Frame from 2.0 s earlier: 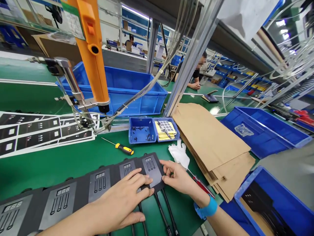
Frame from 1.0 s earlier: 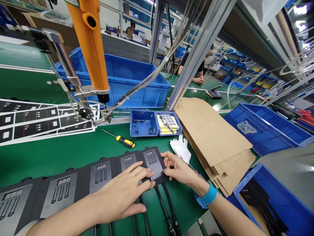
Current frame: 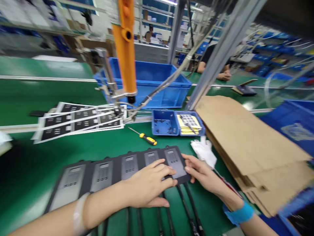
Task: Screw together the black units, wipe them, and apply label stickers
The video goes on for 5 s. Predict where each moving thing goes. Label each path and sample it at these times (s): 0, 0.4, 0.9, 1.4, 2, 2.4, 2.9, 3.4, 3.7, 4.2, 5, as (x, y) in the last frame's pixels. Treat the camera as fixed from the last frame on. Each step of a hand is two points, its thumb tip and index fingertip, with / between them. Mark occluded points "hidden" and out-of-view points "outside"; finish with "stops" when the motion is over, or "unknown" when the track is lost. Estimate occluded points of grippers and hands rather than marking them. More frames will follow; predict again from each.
white wiping cloth: (204, 152) (201, 147) (170, 161) (158, 204) (208, 154) stops
left hand: (171, 210)/(177, 184) (111, 204)/(116, 159) (87, 226)/(94, 171) (89, 223)/(93, 169) (116, 214)/(120, 159) (116, 211)/(120, 158) (118, 208)/(120, 158) (118, 206)/(121, 158) (118, 207)/(121, 158) (115, 209)/(119, 159) (87, 130)/(88, 124)
right hand: (185, 167)/(180, 156) (198, 158)/(198, 151) (139, 195)/(142, 161) (157, 204)/(141, 226) (115, 215)/(115, 204) (150, 142)/(147, 144) (166, 172)/(162, 165) (154, 191)/(151, 192) (153, 193)/(149, 194) (160, 181)/(160, 187) (167, 179)/(161, 173)

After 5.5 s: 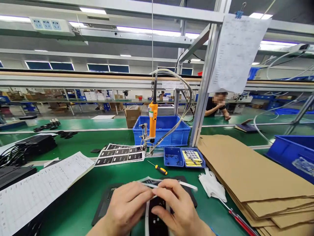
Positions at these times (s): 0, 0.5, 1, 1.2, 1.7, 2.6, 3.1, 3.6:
white-backed label sheet: (153, 208) (131, 190) (120, 163) stops
black label sticker: (158, 214) (180, 196) (180, 188) (177, 190) (187, 179) (183, 186) (183, 187) (182, 188)
left hand: (144, 198)/(156, 196) (131, 166)/(130, 163) (172, 190)/(170, 185) (175, 188)/(174, 188) (175, 198)/(179, 188) (176, 208)/(183, 200) (177, 205)/(183, 200) (174, 203)/(180, 198)
right hand: (157, 206)/(154, 192) (203, 195)/(201, 194) (194, 195)/(195, 196) (190, 199)/(192, 207) (190, 173)/(192, 178) (183, 180)/(186, 184) (182, 182)/(185, 184) (187, 181)/(188, 174)

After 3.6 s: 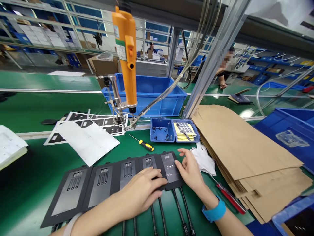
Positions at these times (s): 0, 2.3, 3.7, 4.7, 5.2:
white-backed label sheet: (88, 141) outside outside outside outside
black label sticker: hidden outside (151, 172) (144, 180) (144, 180)
right hand: (177, 160)/(179, 152) outside (150, 157)/(151, 159) (147, 178)/(146, 178) outside

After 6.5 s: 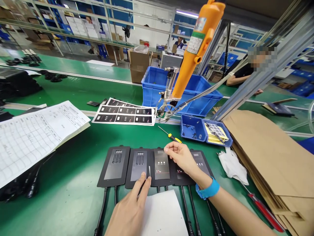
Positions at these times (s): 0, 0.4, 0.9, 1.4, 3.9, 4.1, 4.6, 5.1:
white-backed label sheet: (162, 215) (162, 215) (162, 215) (162, 215) hidden (120, 214) (121, 214) (126, 213)
black label sticker: hidden hidden hidden hidden (132, 220) (135, 161) (139, 163) (137, 167)
left hand: (128, 205)/(148, 179) (128, 204)/(149, 179) (128, 206)/(154, 180) (127, 205)/(155, 180) unknown
right hand: (164, 150)/(165, 151) (165, 148)/(166, 150) (163, 150)/(164, 151) (162, 151)/(163, 152) (137, 205)/(134, 208) (145, 146)/(145, 148) (141, 144)/(144, 148) (139, 150)/(141, 153)

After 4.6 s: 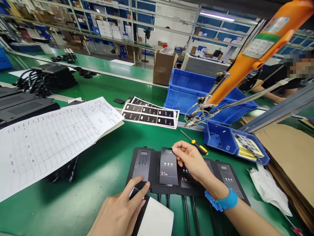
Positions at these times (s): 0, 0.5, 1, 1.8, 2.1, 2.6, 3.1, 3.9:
white-backed label sheet: (152, 217) (156, 217) (156, 218) outside outside (138, 118) hidden hidden
black label sticker: (168, 167) (165, 170) stops
black label sticker: (139, 214) hidden hidden (131, 231) outside hidden hidden (139, 168)
left hand: (139, 199)/(149, 184) (131, 201)/(153, 184) (130, 202)/(155, 186) (127, 203)/(127, 180) (125, 220)/(123, 187) (126, 116)/(118, 103) (175, 109)/(184, 103) (123, 202)/(128, 186)
right hand: (172, 148)/(173, 151) (168, 153)/(169, 156) (168, 153)/(168, 156) (150, 198)/(148, 188) (157, 215)/(151, 210) unknown

